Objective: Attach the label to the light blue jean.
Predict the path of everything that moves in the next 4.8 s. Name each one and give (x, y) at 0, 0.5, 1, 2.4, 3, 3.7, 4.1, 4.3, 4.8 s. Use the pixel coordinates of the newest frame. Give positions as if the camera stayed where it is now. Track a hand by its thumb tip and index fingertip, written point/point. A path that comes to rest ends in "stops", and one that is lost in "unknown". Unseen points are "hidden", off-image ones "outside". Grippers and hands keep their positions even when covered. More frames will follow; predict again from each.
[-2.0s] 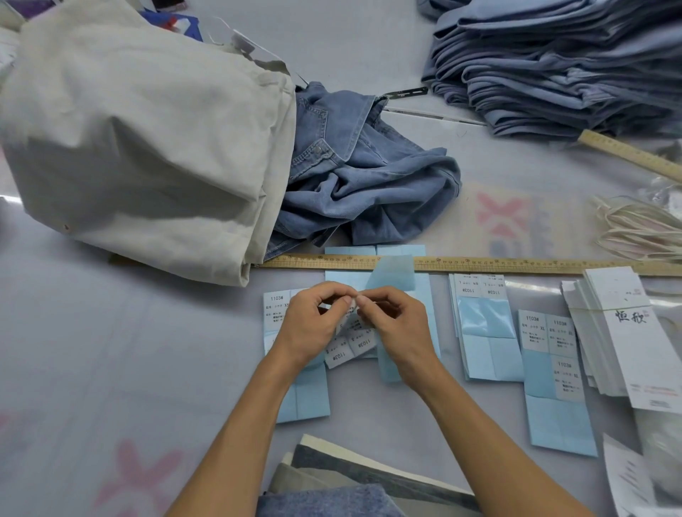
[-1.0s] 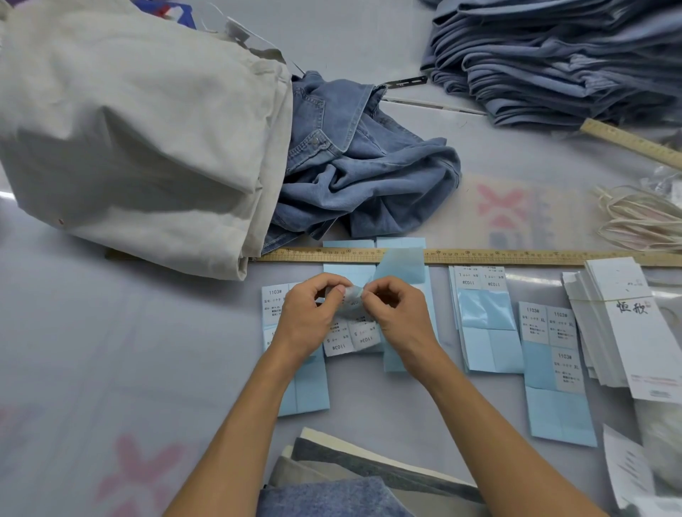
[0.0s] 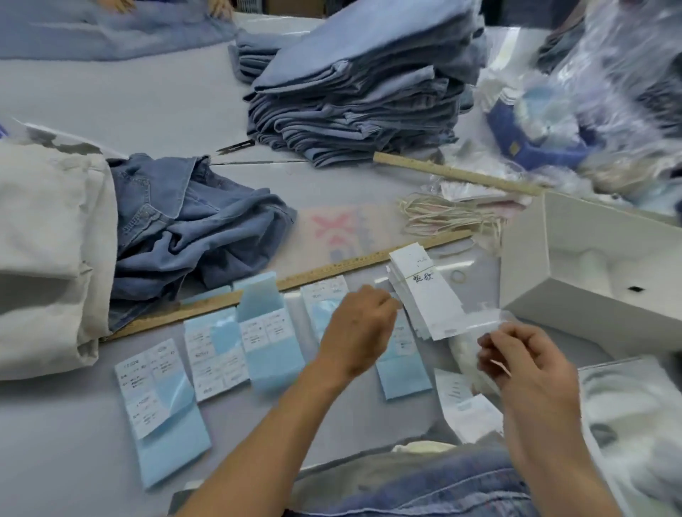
small white size sticker: (482, 323) hidden hidden outside outside outside outside hidden hidden
white hang tag: (429, 290) (433, 283) (434, 295) outside outside outside outside outside outside
left hand: (387, 315)/(391, 309) (434, 316)/(439, 320) (434, 295)/(432, 295) outside outside outside outside outside (496, 340)/(474, 333)
right hand: (492, 333)/(494, 337) (536, 359)/(540, 359) (529, 367)/(534, 367) outside outside outside (577, 386)/(555, 375) (523, 374)/(505, 374) (517, 353)/(510, 345)

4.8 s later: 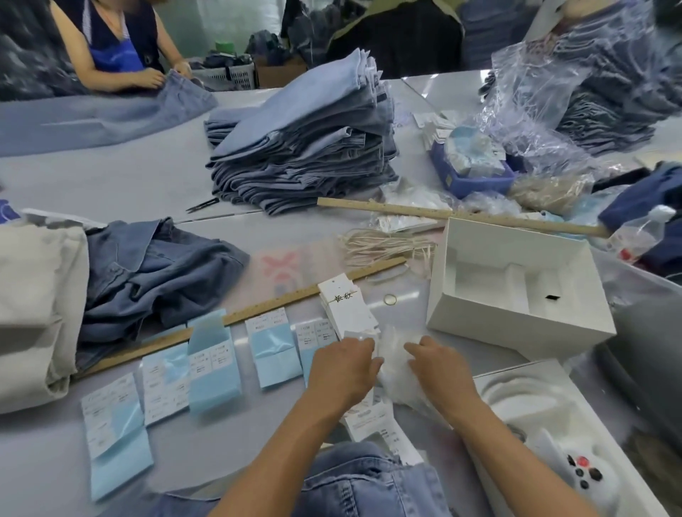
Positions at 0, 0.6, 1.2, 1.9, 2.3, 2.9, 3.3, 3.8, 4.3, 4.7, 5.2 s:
white tag string: hidden hidden (434, 342) (367, 367) (333, 454) (291, 513) outside outside outside outside outside
clear plastic bag of strings: (399, 365) (417, 378) (423, 380) (401, 379) stops
left hand: (381, 351)/(370, 347) (414, 353)/(397, 314) (414, 334)/(412, 334) (297, 359)/(309, 352) outside/(275, 511) outside outside outside outside outside outside
right hand: (416, 363)/(411, 356) (422, 348)/(424, 348) (445, 322)/(442, 325) (423, 385)/(419, 379) (396, 402)/(388, 404) outside/(290, 512) outside outside outside outside outside

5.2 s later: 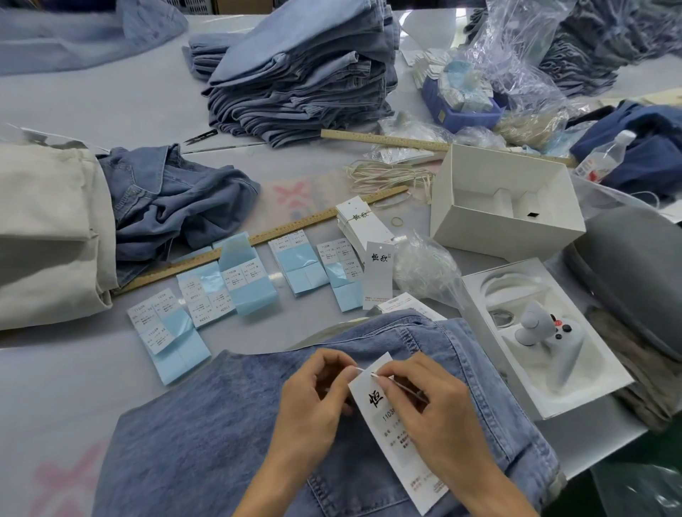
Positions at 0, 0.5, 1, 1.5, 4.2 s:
small white size sticker: (395, 430) (401, 422) (389, 432) (383, 439) hidden
white hang tag: (400, 435) (403, 425) (398, 440) (385, 450) outside
white tag string: (389, 381) (363, 366) (372, 358) (390, 410) hidden
light blue jeans: (282, 426) (282, 426) (282, 426) (282, 426) (331, 431)
left hand: (355, 371)/(358, 371) (329, 355)/(335, 357) (369, 352)/(369, 354) (385, 366)/(389, 363) (440, 352)/(435, 354)
right hand: (379, 381)/(376, 377) (400, 388)/(391, 376) (405, 398)/(394, 378) (386, 378)/(385, 359) (472, 494)/(482, 503)

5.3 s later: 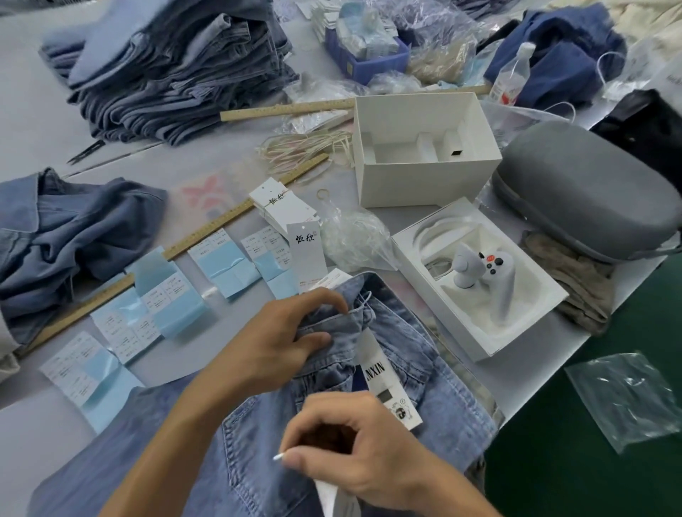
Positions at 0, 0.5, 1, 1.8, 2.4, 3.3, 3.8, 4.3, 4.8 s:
small white size sticker: hidden (355, 502) (372, 462) (337, 406) (351, 409) (338, 405) (343, 448) (366, 397) (361, 400)
white hang tag: (337, 499) (359, 483) (375, 453) (338, 416) (350, 420) (337, 417) (346, 445) (368, 399) (362, 404)
white tag string: (280, 456) (337, 412) (376, 356) (344, 319) (344, 319) (350, 317) (329, 351) (404, 324) (383, 333)
light blue jeans: (272, 421) (278, 428) (272, 433) (264, 426) (255, 431) (260, 430) (263, 430) (264, 431) (259, 428)
left hand: (332, 335)/(346, 312) (309, 330)/(308, 315) (280, 321)/(287, 317) (266, 301)/(282, 300) (254, 311)/(281, 304) (316, 300)/(317, 287) (303, 300)/(309, 286) (294, 304)/(302, 291) (298, 292)/(311, 286)
right hand: (283, 444)/(284, 441) (340, 411)/(338, 409) (377, 360)/(378, 360) (345, 316)/(343, 313) (349, 315)/(345, 314) (350, 313)/(348, 310) (330, 339)/(330, 343) (406, 320)/(402, 319) (393, 337)/(389, 331)

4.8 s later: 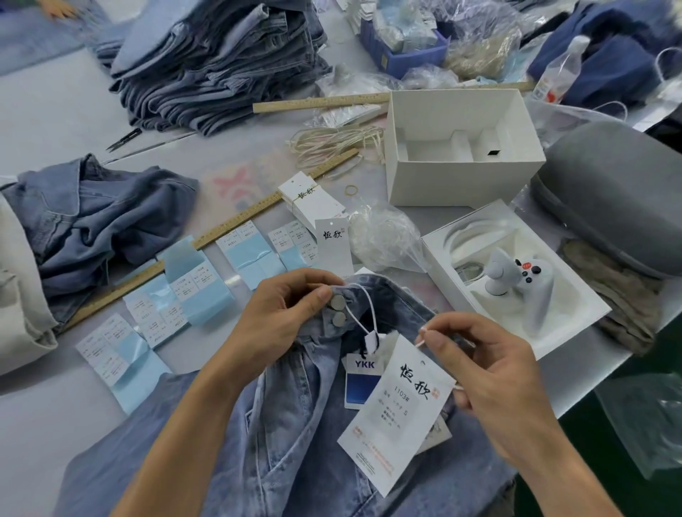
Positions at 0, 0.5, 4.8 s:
white hang tag: (396, 414) (399, 414) outside
white tag string: (421, 341) (414, 335) outside
light blue jeans: (288, 426) (288, 428) outside
left hand: (330, 291)/(345, 285) (334, 330)/(325, 309) outside
right hand: (434, 346)/(427, 339) (418, 337)/(412, 336) (353, 463)/(353, 470)

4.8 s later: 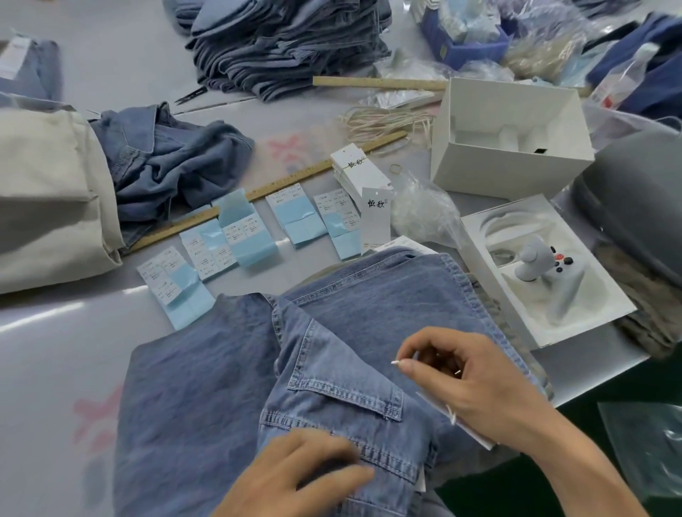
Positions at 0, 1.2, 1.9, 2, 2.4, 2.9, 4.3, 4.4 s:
small white size sticker: hidden hidden hidden hidden (451, 360) (414, 346) (396, 348) (398, 347)
white hang tag: (458, 421) (560, 324) (564, 299) (572, 296) (449, 364) (414, 350) (397, 353) (398, 353)
white tag string: (450, 414) (591, 328) (594, 293) (606, 289) (502, 295) (453, 301) (406, 286) (408, 285)
light blue jeans: (309, 384) (341, 364) (354, 348) (351, 347) (346, 358) (339, 356) (347, 344) (347, 344)
left hand: (357, 454)/(370, 491) (472, 362)/(459, 303) (343, 233)/(346, 211) (342, 231)/(341, 200) (359, 253)/(383, 246) (402, 265)/(406, 245) (389, 243)/(390, 238) (389, 245)/(390, 240)
right hand: (396, 365)/(397, 370) (573, 274)/(560, 268) (582, 237)/(563, 237) (595, 231)/(573, 232) (476, 252)/(479, 255) (435, 261)/(437, 265) (402, 251)/(402, 261) (405, 250)/(404, 257)

